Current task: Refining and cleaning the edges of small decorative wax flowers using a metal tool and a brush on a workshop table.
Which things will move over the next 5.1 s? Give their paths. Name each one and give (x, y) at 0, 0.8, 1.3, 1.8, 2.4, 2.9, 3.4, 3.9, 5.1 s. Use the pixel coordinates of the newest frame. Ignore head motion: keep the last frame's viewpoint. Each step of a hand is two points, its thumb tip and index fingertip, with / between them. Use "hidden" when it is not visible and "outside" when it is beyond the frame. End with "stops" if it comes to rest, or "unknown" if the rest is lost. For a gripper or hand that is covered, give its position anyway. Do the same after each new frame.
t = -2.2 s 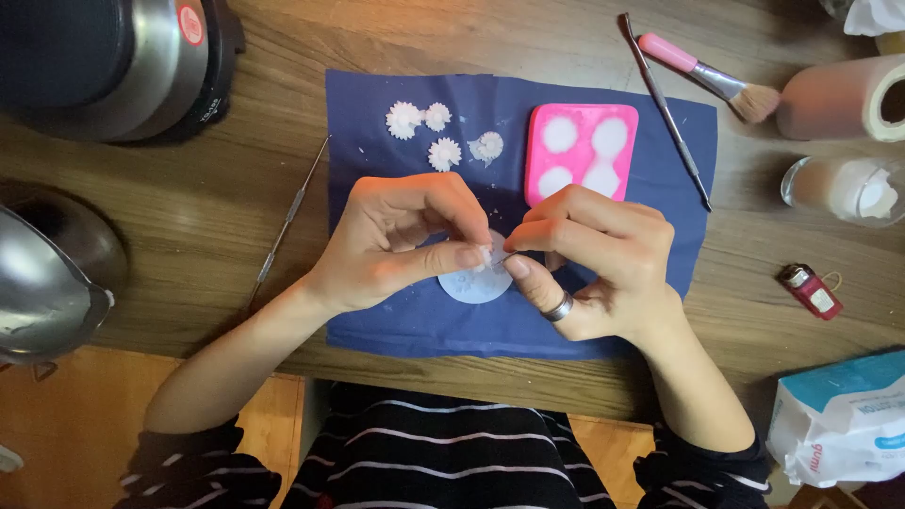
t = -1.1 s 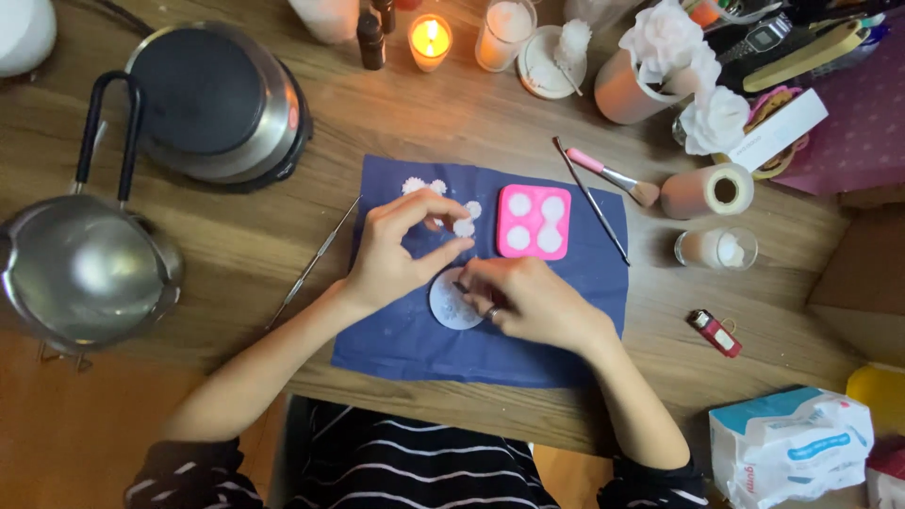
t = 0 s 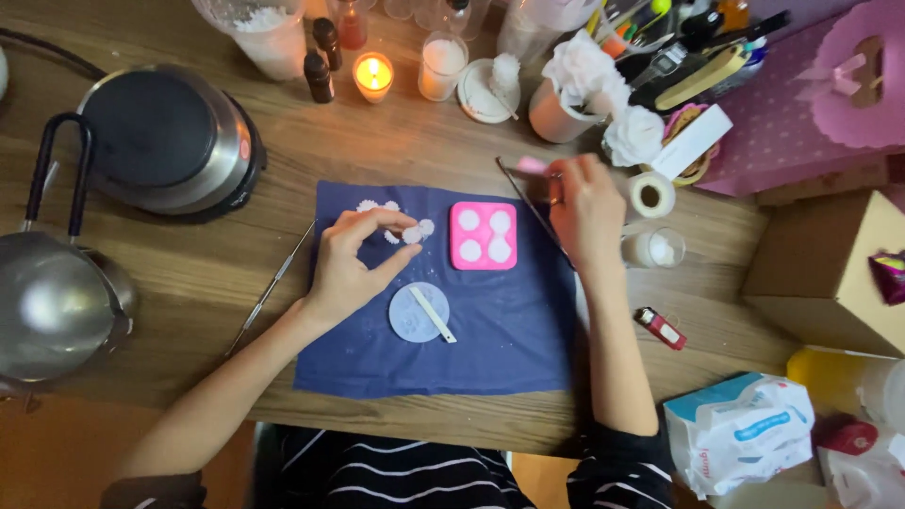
small white wax flower: (412, 235) (416, 242) (419, 247) stops
pink-handled makeup brush: (554, 173) (458, 278) (500, 273) (472, 264) (473, 273) (468, 282) (468, 283) (479, 263) (475, 274)
left hand: (415, 245)/(416, 226) (420, 260)/(426, 238) (425, 256)/(424, 236) (424, 260)/(424, 241) (420, 253)/(424, 247) (419, 261)/(427, 248) (420, 259)/(426, 248) (420, 253)/(427, 242) (421, 252)/(424, 239)
right hand: (555, 180)/(554, 176) (454, 278)/(451, 280) (483, 272)/(486, 277) (423, 259)/(427, 243) (429, 256)/(431, 252) (430, 257)/(435, 254) (434, 258)/(435, 254) (432, 245)/(436, 246) (428, 253)/(427, 250)

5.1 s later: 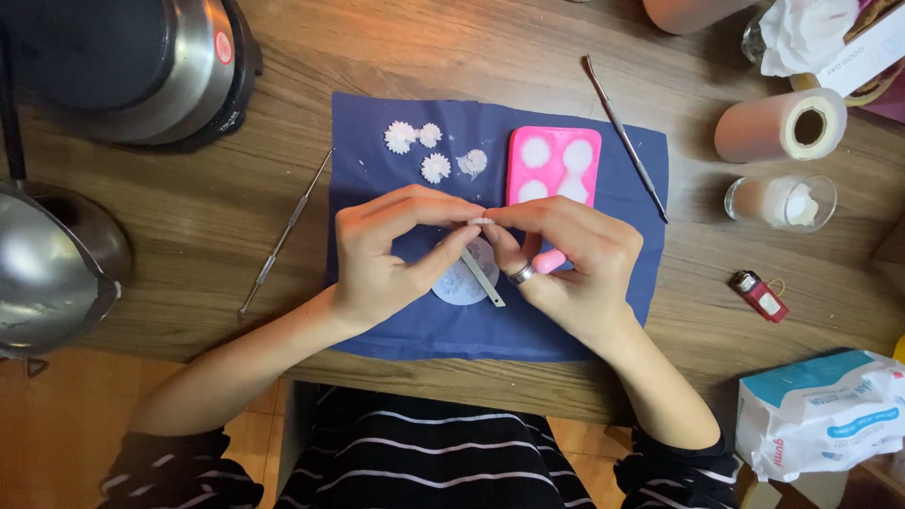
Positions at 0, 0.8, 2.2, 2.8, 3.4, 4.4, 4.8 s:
small white wax flower: (481, 222) (485, 222) (483, 226) (482, 226) (472, 227) (468, 206) (476, 220)
pink-handled makeup brush: (552, 260) (567, 250) (537, 268) (545, 263) (543, 282) (627, 280) (543, 266)
left hand: (477, 224)/(484, 209) (479, 234)/(468, 187) (475, 230)/(472, 190) (479, 235)/(475, 190) (473, 228)/(479, 218) (472, 217)/(482, 198) (490, 231)/(502, 217)
right hand: (487, 226)/(486, 222) (492, 221)/(494, 223) (487, 220)/(498, 230) (489, 227)/(497, 231) (489, 233)/(486, 235) (680, 262)/(578, 211) (532, 247)/(515, 246)

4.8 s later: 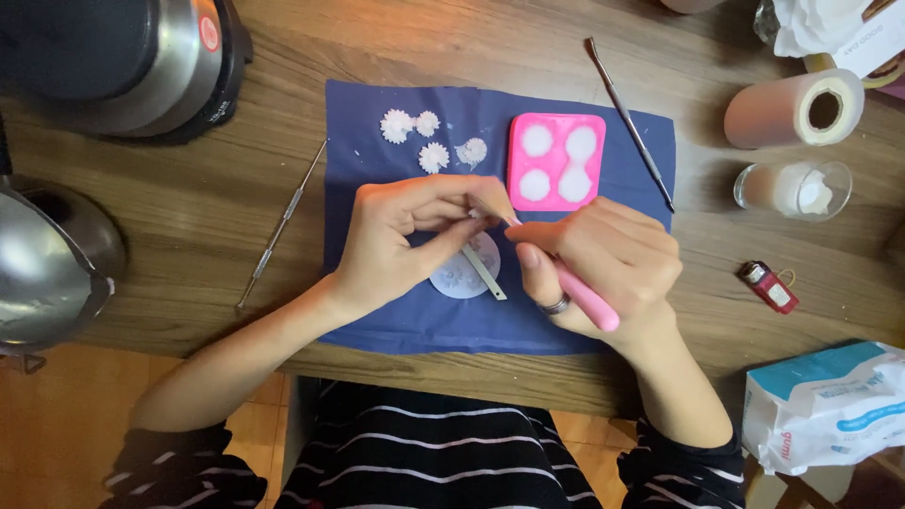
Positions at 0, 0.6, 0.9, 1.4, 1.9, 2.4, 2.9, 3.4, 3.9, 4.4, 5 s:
small white wax flower: (475, 212) (485, 213) (485, 216) (477, 211) (472, 206) (476, 207) (480, 207) (484, 208) (486, 206) (496, 219) hidden
pink-handled makeup brush: (544, 260) (576, 285) (574, 293) (626, 276) (571, 240) (574, 229) (576, 233) (619, 222) (735, 239) (704, 161) (675, 87)
left hand: (490, 223)/(502, 209) (488, 234)/(486, 200) (494, 241)/(491, 202) (476, 216)/(492, 203) (466, 203)/(503, 188) (475, 204)/(513, 190) (473, 204)/(514, 186) (479, 207)/(519, 183) (482, 213)/(510, 175) (488, 223)/(493, 173) (466, 206)/(488, 194)
right hand: (532, 241)/(516, 239) (558, 253)/(548, 273) (547, 258)/(561, 287) (611, 256)/(582, 247) (540, 224)/(530, 235) (540, 213)/(536, 213) (542, 216)/(545, 219) (583, 193)/(570, 213) (672, 159)/(648, 206) (512, 253)/(512, 227) (595, 80)/(619, 22)

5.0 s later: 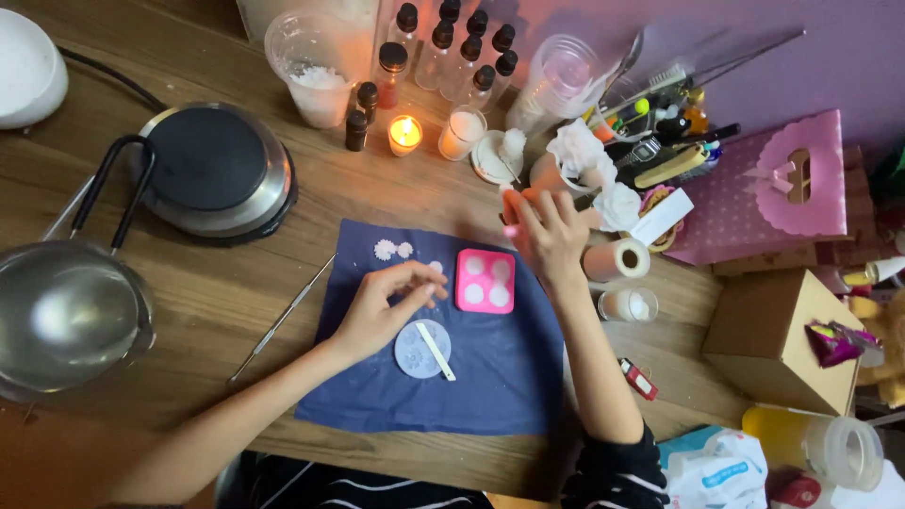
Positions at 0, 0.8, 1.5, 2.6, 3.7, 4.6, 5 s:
white wax flower with ragged excess edge: (436, 267) (436, 267) (436, 267) (425, 276) (424, 282) (428, 293) (432, 300)
pink-handled makeup brush: (537, 226) (527, 199) (548, 309) (536, 320) stops
flat metal craft blade: (436, 351) (436, 351) (436, 351) (430, 346) (459, 305) (471, 294) (466, 294)
left hand: (431, 287)/(445, 282) (427, 273)/(437, 275) (434, 282)/(442, 260) (424, 277)/(432, 261) (425, 282)/(424, 274) (431, 290)/(430, 293) (433, 298)/(433, 298)
right hand: (503, 224)/(513, 201) (484, 180)/(498, 176) (517, 295)/(533, 297) (432, 358)/(457, 355) (464, 295)/(465, 296) (472, 283)/(462, 293) (463, 285)/(455, 296)

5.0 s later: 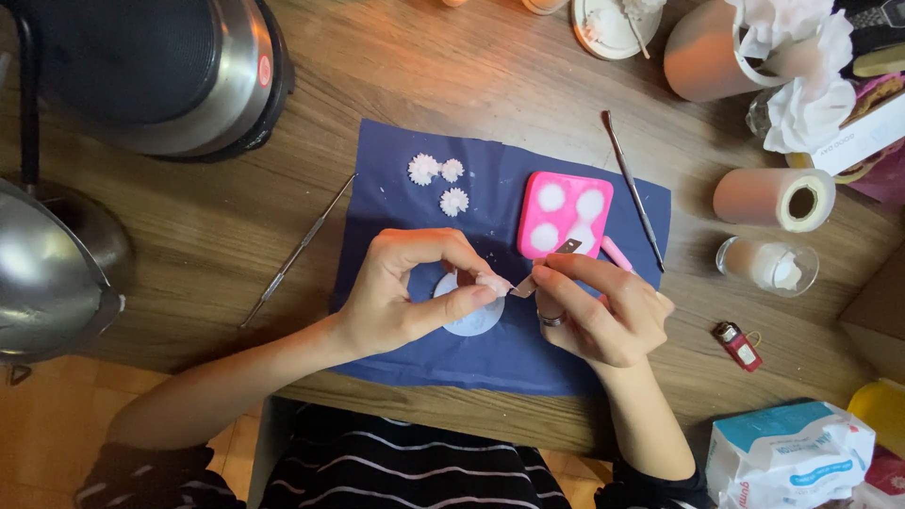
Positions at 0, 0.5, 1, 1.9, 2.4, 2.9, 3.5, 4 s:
white wax flower with ragged excess edge: (493, 284) (493, 291) (495, 296) stops
flat metal craft blade: (546, 269) (543, 270) (537, 272) (537, 276) (534, 278) (531, 279) (529, 281) (543, 282)
left hand: (496, 290)/(496, 290) (497, 295)/(497, 295) (500, 300)/(501, 302) (503, 308)/(506, 312) (502, 311)/(505, 315) (504, 313)/(505, 315) (505, 312)/(503, 317) (501, 306)/(501, 316)
right hand: (545, 265)/(529, 276) (544, 264)/(531, 278) (543, 265)/(527, 280) (550, 267)/(532, 290) (541, 268)/(528, 291) (540, 266)/(527, 293) (539, 269)/(524, 294) (551, 273)/(537, 296)

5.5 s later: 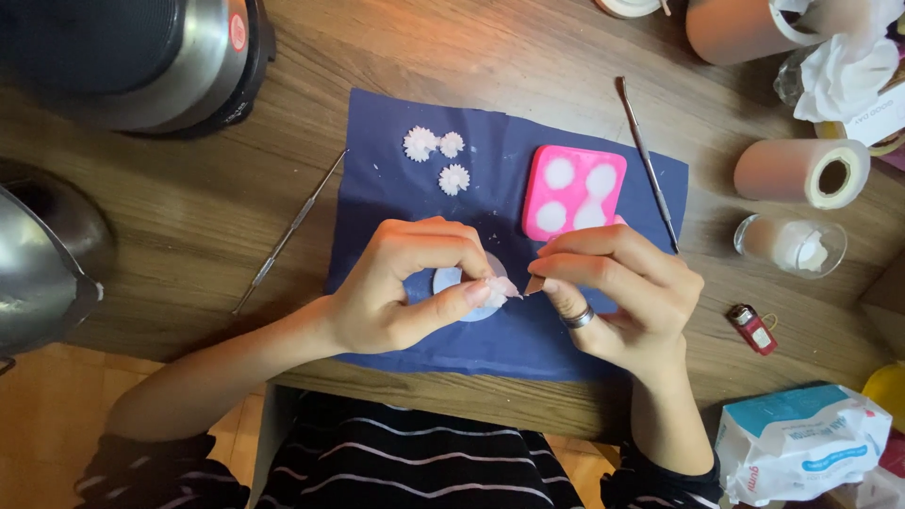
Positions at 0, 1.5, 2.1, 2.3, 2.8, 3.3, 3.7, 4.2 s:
white wax flower with ragged excess edge: (501, 288) (494, 290) (496, 286) (498, 276) (506, 284) (506, 296) (512, 304) (503, 269)
left hand: (496, 283)/(486, 310) (494, 286)/(484, 308) (496, 286)/(490, 303) (500, 279)/(498, 291) (501, 285)/(496, 294) (510, 296)/(493, 303) (517, 307)/(504, 302) (497, 267)/(494, 273)
right hand: (536, 270)/(536, 282) (558, 270)/(532, 271) (562, 262)/(536, 272) (559, 260)/(567, 248) (523, 300)/(521, 283) (522, 296)/(521, 301) (523, 308)/(524, 311) (562, 272)/(570, 278)

